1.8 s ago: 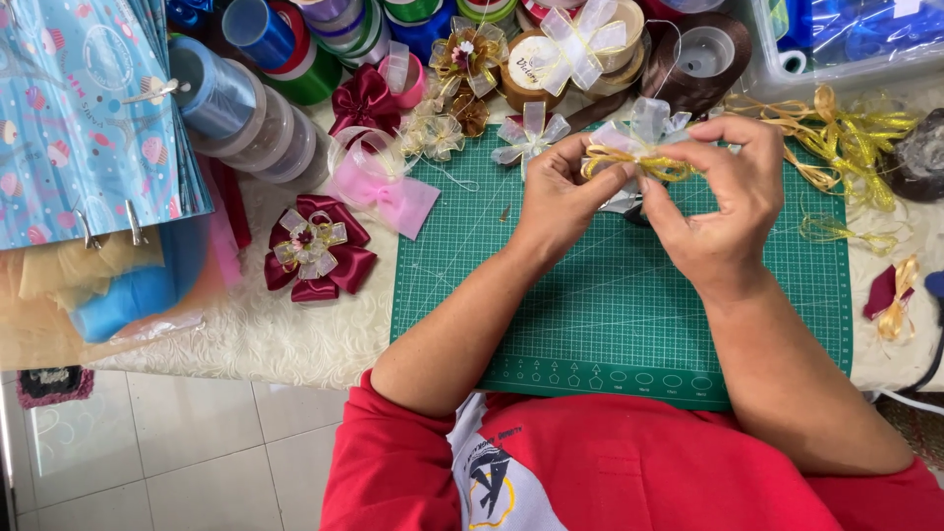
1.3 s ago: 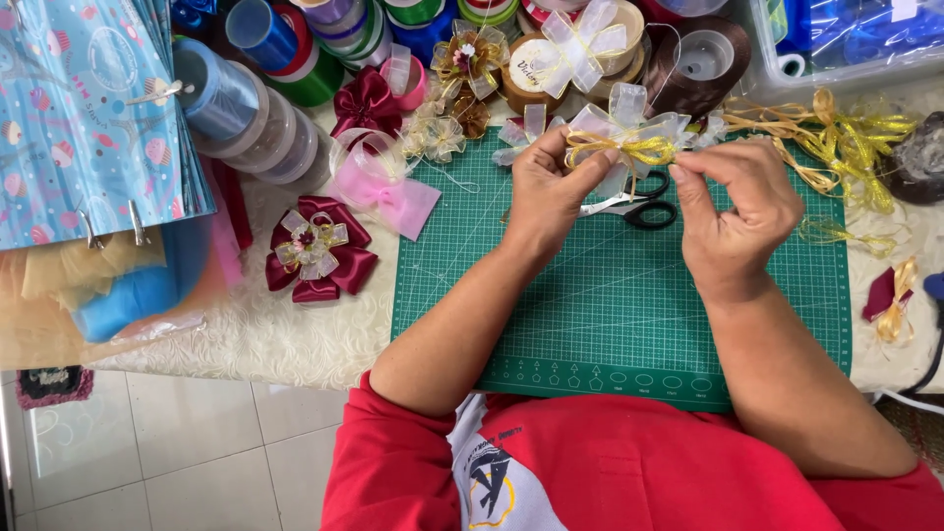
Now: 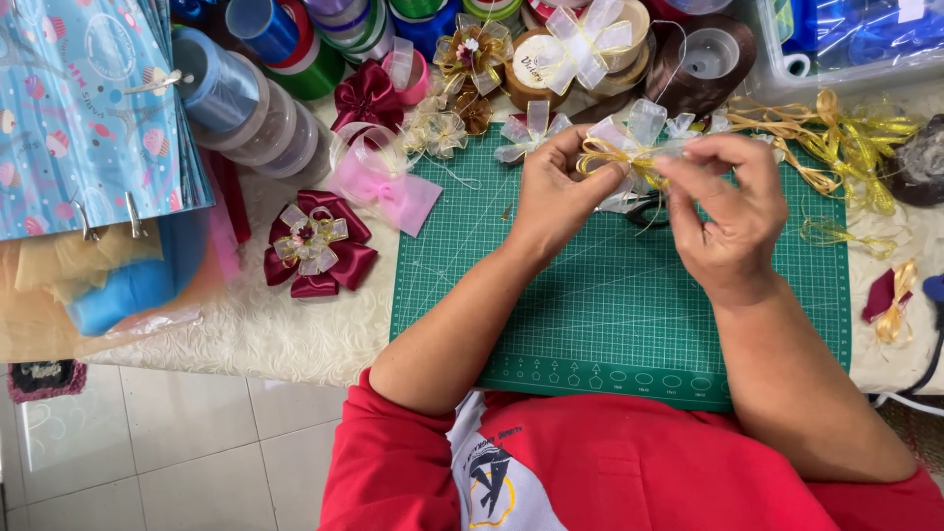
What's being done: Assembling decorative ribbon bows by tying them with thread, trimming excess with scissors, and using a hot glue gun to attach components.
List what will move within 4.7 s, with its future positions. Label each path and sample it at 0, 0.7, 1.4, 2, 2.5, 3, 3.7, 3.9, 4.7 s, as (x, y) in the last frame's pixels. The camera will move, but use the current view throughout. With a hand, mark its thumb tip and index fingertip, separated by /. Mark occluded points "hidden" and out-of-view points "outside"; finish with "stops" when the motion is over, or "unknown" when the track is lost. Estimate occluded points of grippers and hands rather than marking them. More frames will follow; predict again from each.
white and gold ribbon bow: (630, 149) (646, 156) (662, 159) (653, 166) (649, 169) (618, 132) (638, 140) (638, 141) (625, 136)
left hand: (625, 165)/(623, 139) (631, 170)/(626, 126) (642, 167)/(633, 123) (645, 180)/(631, 123) (636, 184)/(628, 127) (609, 149)/(584, 96) (628, 156)/(611, 109) (628, 159)/(609, 105) (617, 151)/(587, 102)
right hand: (670, 174)/(661, 163) (662, 176)/(687, 136) (655, 170)/(695, 120) (646, 176)/(684, 126) (654, 181)/(682, 127) (739, 140)/(779, 113) (670, 153)/(700, 111) (686, 151)/(698, 144) (700, 180)/(711, 173)

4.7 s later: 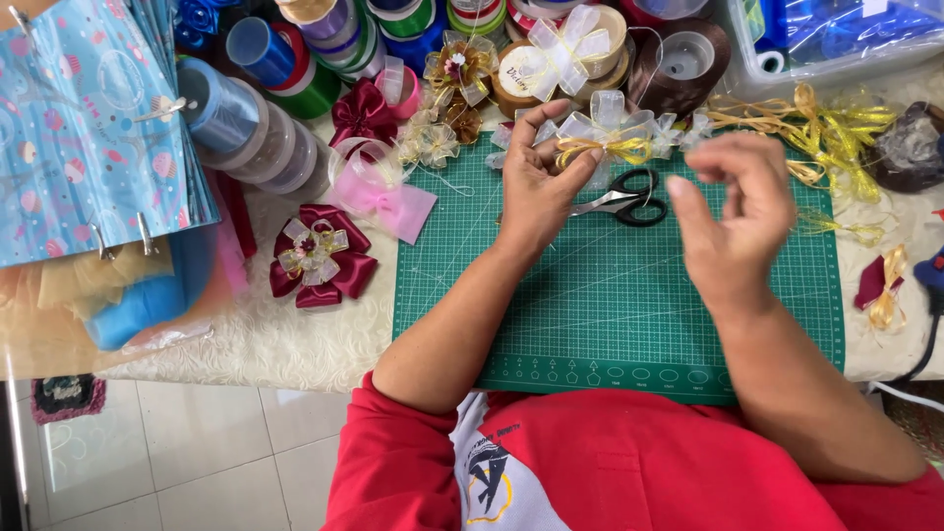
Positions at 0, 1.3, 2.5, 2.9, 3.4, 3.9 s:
white and gold ribbon bow: (606, 136) (606, 134) (624, 144) stops
blue hot glue gun: (932, 271) (918, 264) (711, 219) (713, 218) (705, 220) (703, 222)
left hand: (599, 150)/(568, 106) (596, 153)/(566, 112) (617, 163)/(591, 118) (617, 163)/(592, 116) (609, 160)/(584, 111) (610, 162)/(585, 113)
right hand: (677, 174)/(688, 167) (927, 247)/(881, 266) (696, 246)/(727, 230) (697, 247)/(722, 240) (692, 250)/(720, 232) (691, 250)/(716, 239)

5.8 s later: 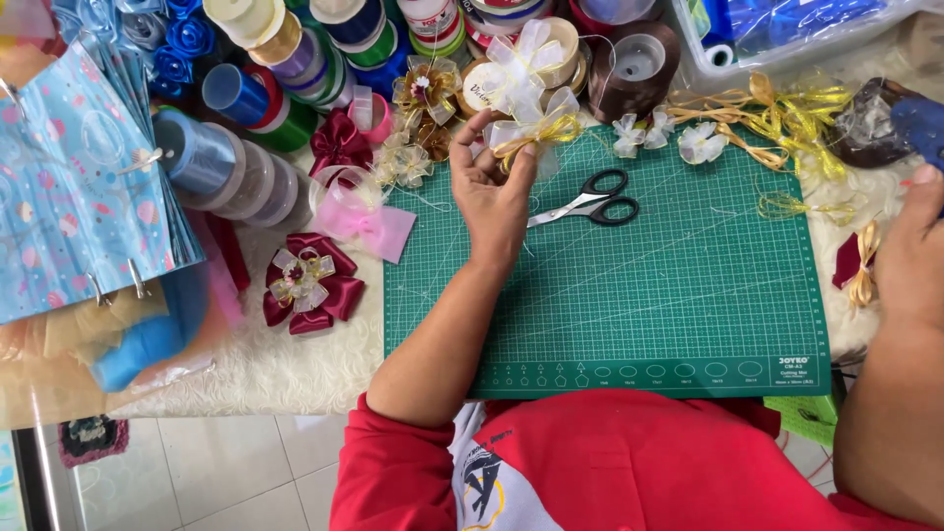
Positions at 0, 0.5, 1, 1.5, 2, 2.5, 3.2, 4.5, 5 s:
white and gold ribbon bow: (537, 130) (534, 127) (542, 130) (559, 134) (585, 142) stops
small white ribbon flower with maroon center: (702, 143) (702, 143) (632, 210) (537, 301) (594, 164) (593, 159) (591, 158) (593, 154) (583, 153)
left hand: (528, 147)/(490, 115) (527, 146)/(488, 113) (533, 146)/(494, 113) (554, 157)/(509, 117) (572, 170)/(527, 119) (570, 172)/(534, 119) (579, 170)/(570, 150) (556, 154)/(586, 149) (580, 165)/(570, 143)

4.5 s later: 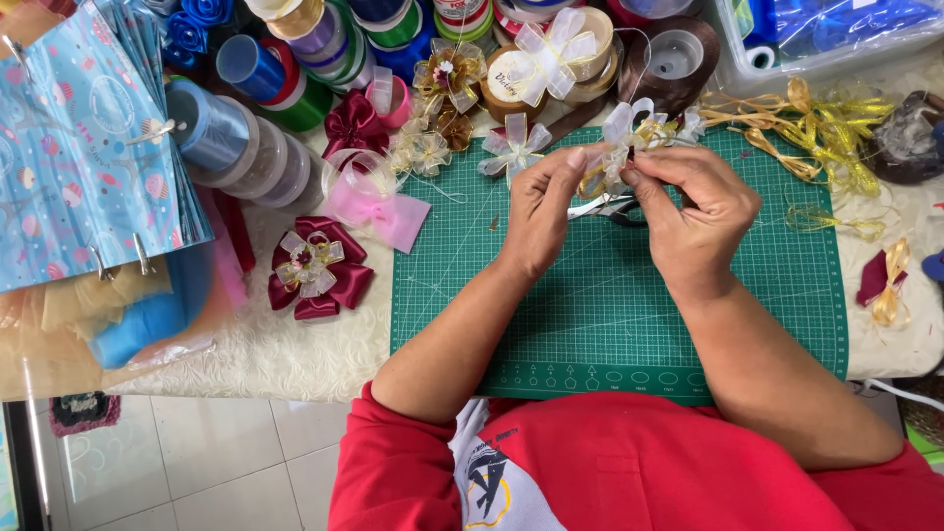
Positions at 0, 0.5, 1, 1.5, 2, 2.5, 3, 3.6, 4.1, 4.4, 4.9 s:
white and gold ribbon bow: (621, 146) (614, 141) (619, 139) (619, 146) (621, 155) (616, 153) (657, 159) (672, 170) (669, 161) (637, 145) (611, 145)
small white ribbon flower with maroon center: (624, 155) (611, 152) (621, 154) (624, 160) (626, 168) (624, 160) hidden hidden hidden (646, 161) (611, 156)
left hand: (584, 152)/(615, 149) (606, 165)/(596, 141) (619, 170)/(608, 146) (614, 173)/(604, 153) (618, 180)/(612, 171) (604, 164)/(605, 139) (642, 253)/(656, 195) (664, 276)/(676, 182) (665, 265)/(669, 168) (638, 213)/(587, 122) (626, 172)/(605, 140)
right hand: (625, 159)/(635, 156) (633, 171)/(656, 147) (626, 162)/(631, 162) (639, 156)/(639, 158) (639, 158)/(634, 161) (636, 159)/(635, 152) (667, 175)/(652, 133) (666, 173)/(666, 137) (679, 161)/(684, 150) (660, 164)/(675, 159) (634, 167)/(626, 160)

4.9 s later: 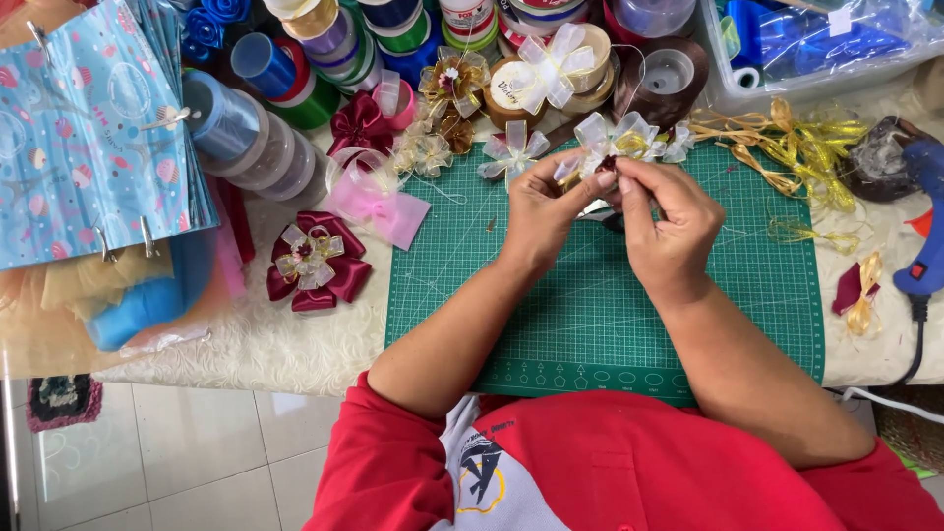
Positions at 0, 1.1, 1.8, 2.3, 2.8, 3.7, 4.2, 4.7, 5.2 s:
white and gold ribbon bow: (606, 150) (616, 164) (616, 163) (610, 172) (607, 173) (590, 169) (594, 176) (605, 179) (611, 197)
small white ribbon flower with maroon center: (606, 161) (618, 174) (620, 172) (618, 175) (616, 175) (599, 169) (601, 170) (606, 175) (615, 195)
left hand: (619, 177)/(601, 146) (622, 186)/(612, 156) (622, 183)/(616, 155) (617, 179)/(612, 154) (614, 180)/(611, 154) (588, 153)/(585, 176) (612, 185)/(601, 169) (615, 190)/(607, 171) (625, 212)/(614, 199)
right hand: (627, 171)/(620, 164) (623, 190)/(646, 132) (634, 185)/(653, 131) (624, 180)/(644, 136) (619, 180)/(637, 148) (619, 175)/(652, 132) (639, 163)/(660, 132) (657, 157)/(675, 131) (641, 162)/(665, 131)

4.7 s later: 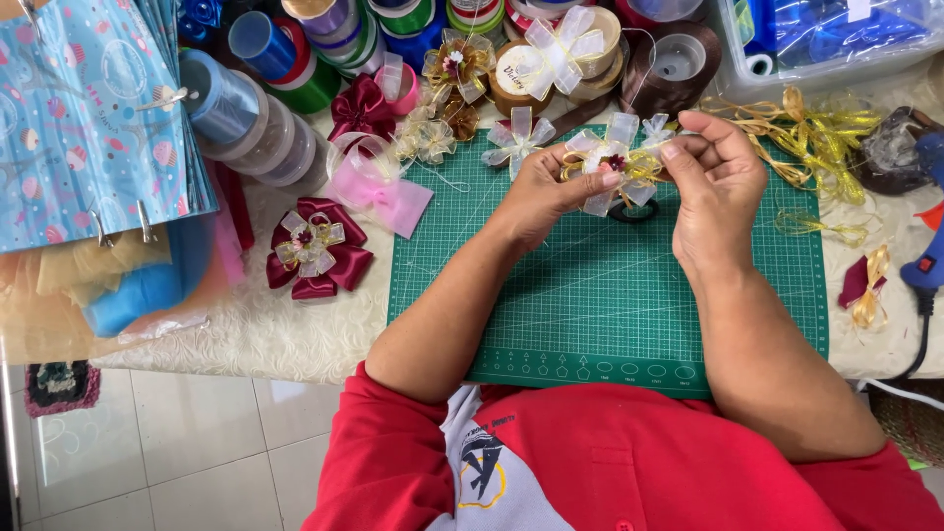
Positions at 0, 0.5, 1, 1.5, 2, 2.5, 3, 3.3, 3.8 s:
white and gold ribbon bow: (617, 164) (623, 183) (465, 208) stops
small white ribbon flower with maroon center: (612, 162) (621, 183) (471, 197) (464, 199) stops
sheer white ribbon bow: (519, 142) (519, 142) (519, 142) (519, 142) (523, 144) (524, 143) (597, 145) (617, 152) (606, 152)
left hand: (621, 179)/(612, 159) (631, 201)/(619, 188) (473, 210)/(480, 156) (447, 138)/(444, 122) (525, 146)/(499, 110) (514, 159)/(511, 106) (578, 153)/(573, 93) (624, 177)/(555, 82) (609, 164)/(566, 98)
right hand: (664, 144)/(684, 118) (647, 150)/(673, 118) (635, 161)/(647, 130) (629, 167)/(631, 146) (542, 239)/(525, 212) (591, 180)/(593, 153) (614, 164)/(670, 95) (629, 151)/(635, 144) (610, 167)/(621, 141)

